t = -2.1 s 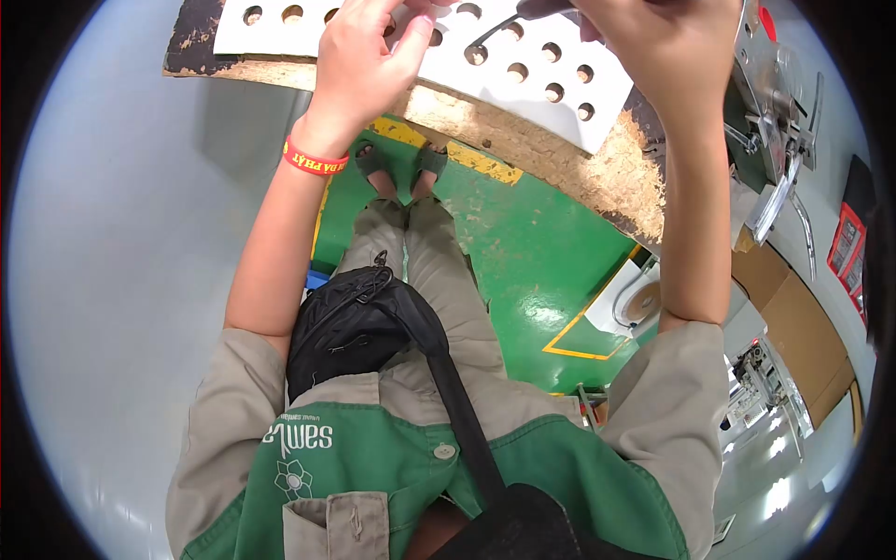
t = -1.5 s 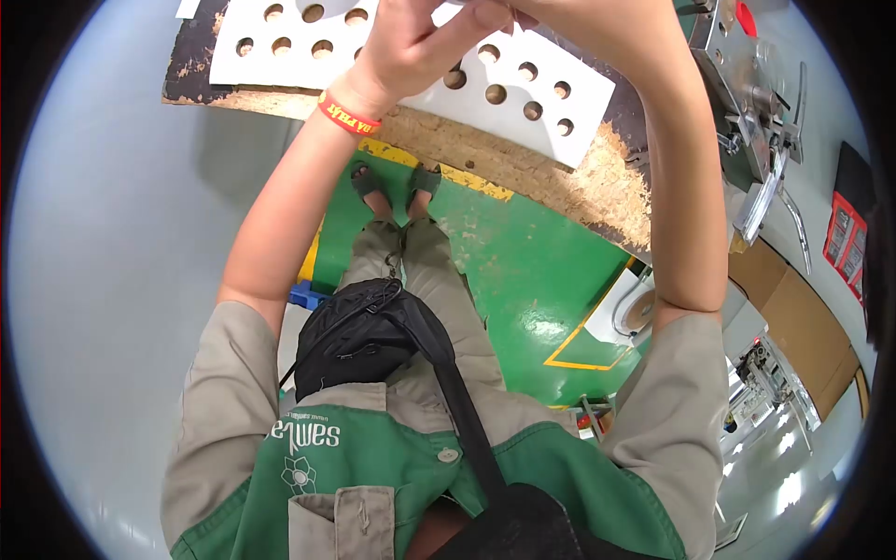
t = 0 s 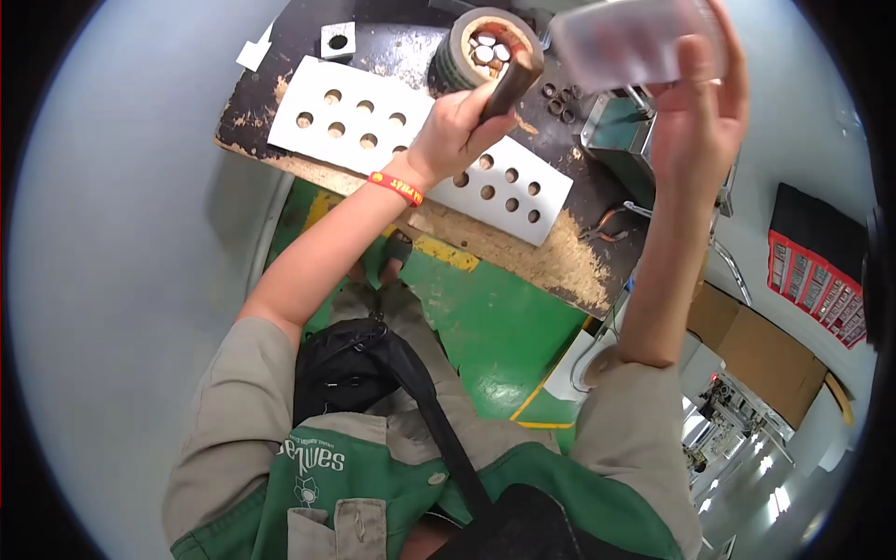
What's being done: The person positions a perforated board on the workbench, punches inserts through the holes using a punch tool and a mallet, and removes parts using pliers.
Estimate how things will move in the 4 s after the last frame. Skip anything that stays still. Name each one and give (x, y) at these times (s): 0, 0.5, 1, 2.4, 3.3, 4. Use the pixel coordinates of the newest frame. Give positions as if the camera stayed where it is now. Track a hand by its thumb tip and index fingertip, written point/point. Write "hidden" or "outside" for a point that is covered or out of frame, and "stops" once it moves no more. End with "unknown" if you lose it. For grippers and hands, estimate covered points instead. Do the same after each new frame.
wooden-handled punch tool: (493, 106) (445, 156) (487, 260) (384, 85) (437, 214) (682, 320)
translucent cylindrical mallet: (637, 42) (616, 48) (586, 59) (567, 133) (577, 132) (577, 132)
left hand: (514, 120)/(507, 105) (520, 137)/(514, 116) (520, 134)/(510, 124) (323, 60)/(385, 55) (425, 202)/(463, 202) (455, 263)/(460, 142)

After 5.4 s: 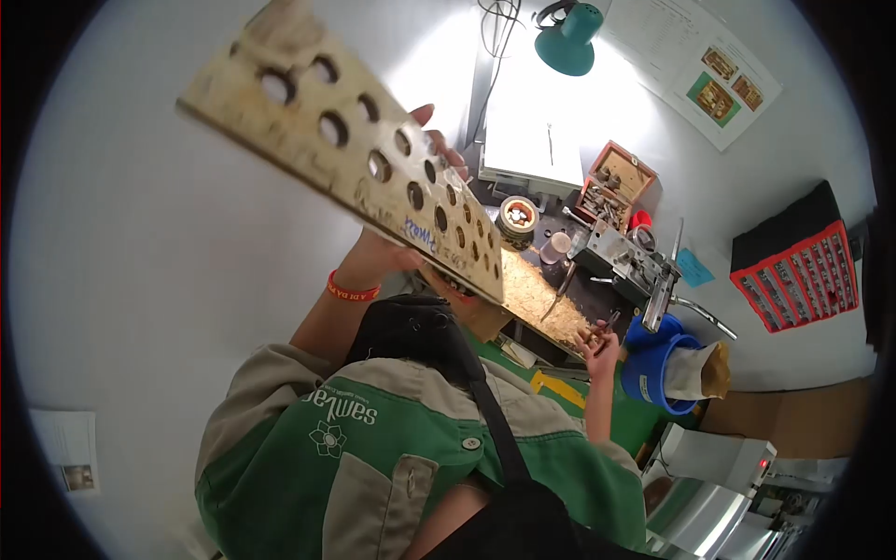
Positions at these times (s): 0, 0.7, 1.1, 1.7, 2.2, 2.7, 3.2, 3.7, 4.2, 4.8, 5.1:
white perforated board: (399, 175) (511, 268) (531, 190) (430, 213) (421, 215) (422, 217) (436, 229) (434, 226) (441, 222) (437, 232) (457, 302)
orange-handled pliers: (602, 333) (627, 293) (658, 175) (446, 339) (443, 359) (463, 342) (470, 273) (493, 306) (452, 358) (530, 321) (546, 341)
left hand: (423, 263)/(428, 113) (490, 212)/(522, 200) (554, 116)/(560, 142) (437, 132)/(491, 157) (402, 167)/(467, 176) (427, 175)/(467, 184) (461, 190)/(497, 202) (466, 185)/(502, 203) (493, 196)/(519, 206) (433, 167)/(453, 167) (406, 246)/(433, 256)
right hand: (603, 329)/(599, 322) (640, 256)/(638, 240) (687, 188)/(649, 174) (463, 316)/(438, 354) (448, 332)/(442, 375) (466, 331)/(460, 358) (443, 314)/(455, 303) (508, 311)/(477, 322) (478, 349)/(446, 372) (522, 318)/(516, 316) (530, 329)/(534, 327)

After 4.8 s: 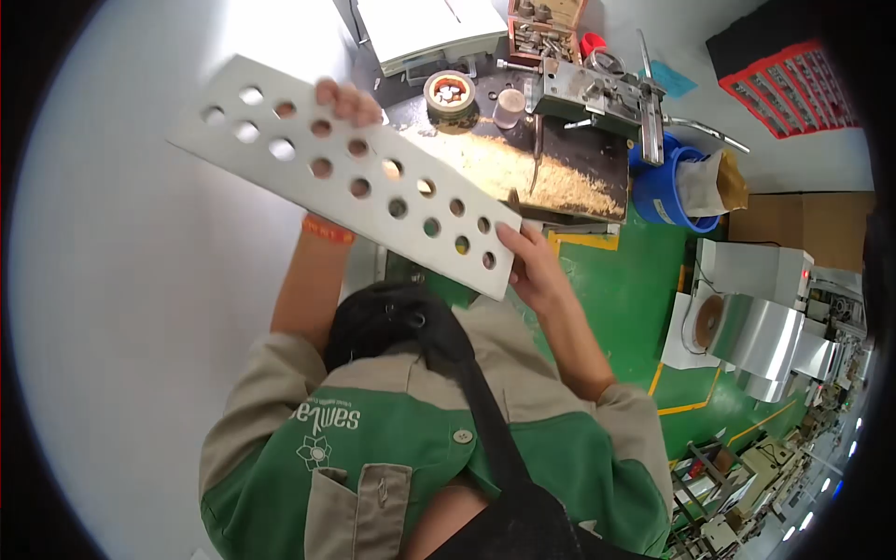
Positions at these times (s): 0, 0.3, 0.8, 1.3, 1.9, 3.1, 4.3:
white perforated board: (358, 169) (431, 214) (421, 184) (467, 171) stops
wooden-handled punch tool: (538, 151) (538, 151) (538, 151) (544, 160) (522, 193) (516, 174) (516, 197)
orange-handled pliers: (518, 213) (545, 215) (581, 158) stops
left hand: (291, 116)/(316, 99) (340, 197)/(376, 187) (368, 178)/(378, 174) (445, 181)/(439, 160) (481, 186)/(471, 154) (496, 181)/(498, 145) (535, 220)/(526, 193)
right hand: (505, 224)/(497, 220) (523, 214)/(525, 209) (534, 141)/(550, 137) (553, 166)/(565, 152) (525, 205)/(525, 196) (520, 182)/(516, 173) (500, 116)/(498, 90)

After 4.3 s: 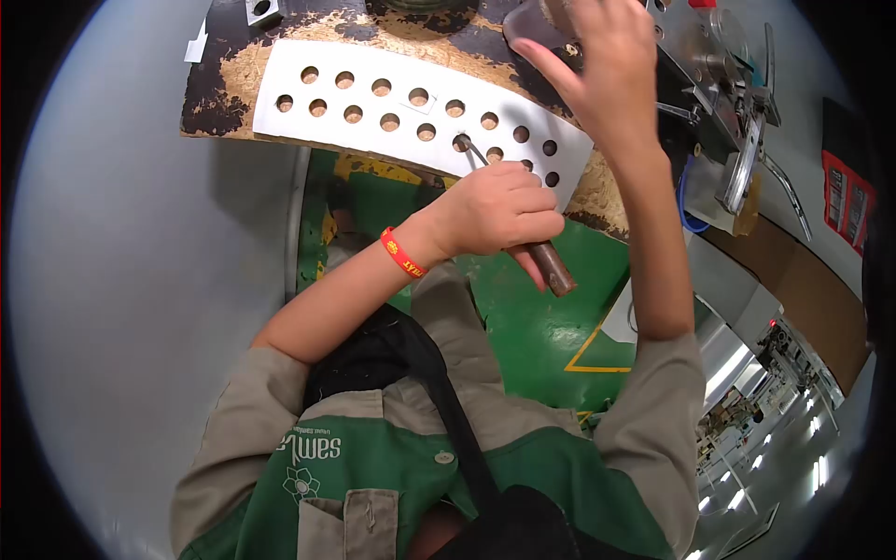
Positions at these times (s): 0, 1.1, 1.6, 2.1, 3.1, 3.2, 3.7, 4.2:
white perforated board: (423, 115) (423, 115) (423, 115) (423, 115) (433, 142) (434, 142) (478, 97) (486, 89)
wooden-handled punch tool: (515, 217) (531, 190) (469, 47) (482, 49) (648, 221) (639, 215) (719, 208) (703, 209)
translucent cylindrical mallet: (543, 21) (739, 477) (723, 118) (562, 54) (566, 67) stops
left hand: (539, 278)/(540, 225) (561, 233)/(544, 185) (502, 35)/(513, 42) (456, 69)/(494, 55) (414, 173)/(453, 116) (416, 173)/(452, 118) (519, 108)/(521, 72) (512, 69)/(503, 42)
right hand: (540, 34)/outside (646, 429)/(710, 352) (766, 133)/(806, 113) (555, 70)/(602, 22) (680, 285)/(692, 260) (670, 282)/(686, 253) (747, 294)/(750, 266) (738, 284)/(739, 256)

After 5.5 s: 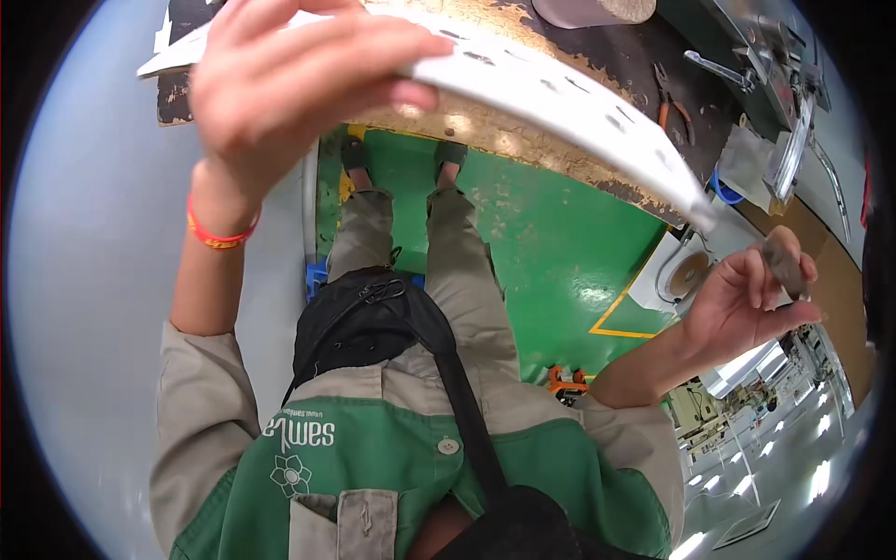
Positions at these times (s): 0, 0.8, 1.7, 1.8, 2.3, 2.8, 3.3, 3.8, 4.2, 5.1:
white perforated board: (462, 63) (403, 44) stops
wooden-handled punch tool: (777, 259) (498, 166) (542, 145) (540, 155) (516, 180) (527, 184) (511, 158) (530, 161) (514, 127) (504, 113)
translucent cylindrical mallet: (591, 8) (591, 8) (591, 8) (591, 8) (591, 8) (591, 8) (644, 6) (726, 350) (764, 458) (713, 309)
left hand: (423, 97)/(436, 39) (403, 60)/(410, 17) (395, 61)/(401, 19) (396, 64)/(404, 19) (483, 178)/(573, 156) (572, 192)/(612, 155) (587, 143)/(533, 149) (604, 119)/(541, 133) (587, 94)/(524, 117) (573, 63)/(506, 89)
right hand: (812, 325)/(809, 272) (502, 231)/(505, 220) (563, 188)/(541, 138) (558, 194)/(535, 142) (535, 207)/(538, 162) (616, 199)/(628, 159) outside (682, 495)/(780, 501) unknown

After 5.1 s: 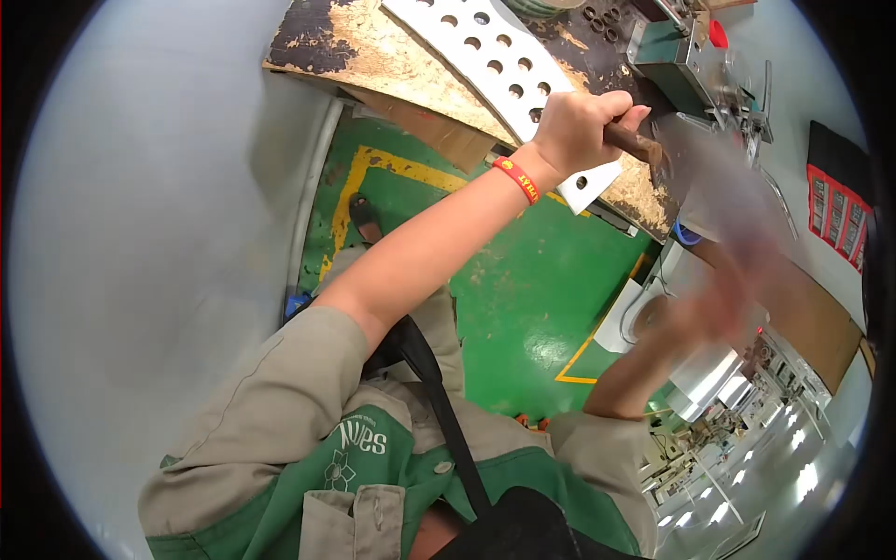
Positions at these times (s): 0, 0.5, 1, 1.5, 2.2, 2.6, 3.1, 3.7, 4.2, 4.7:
white perforated board: (507, 73) (507, 73) (507, 73) (507, 73) (507, 73) (507, 73) (507, 73) (507, 73) (502, 98) (523, 128)
wooden-handled punch tool: (605, 133) (603, 108) (570, 52) (588, 54) (615, 60) (585, 158) (575, 34) (664, 53) (672, 211) (694, 258)
translucent cylindrical mallet: (721, 196) (781, 207) (642, 98) stops
left hand: (644, 113)/(608, 120) (629, 96)/(612, 106) (615, 37)/(584, 55) (613, 14)/(594, 28) (606, 91)/(611, 50) (507, 43)/(514, 6) (507, 43)/(508, 7) (508, 44)/(505, 6) (459, 120)/(525, 76) (489, 116)/(498, 90)
right hand: (772, 313)/(804, 286) (797, 226)/(827, 214) (652, 92)/(678, 79) (643, 88)/(668, 73) (626, 82)/(667, 41) (571, 146)/(588, 140) (590, 11)/(603, 0) (680, 60)/(704, 54) (703, 235)/(720, 233) (722, 295)/(731, 290)

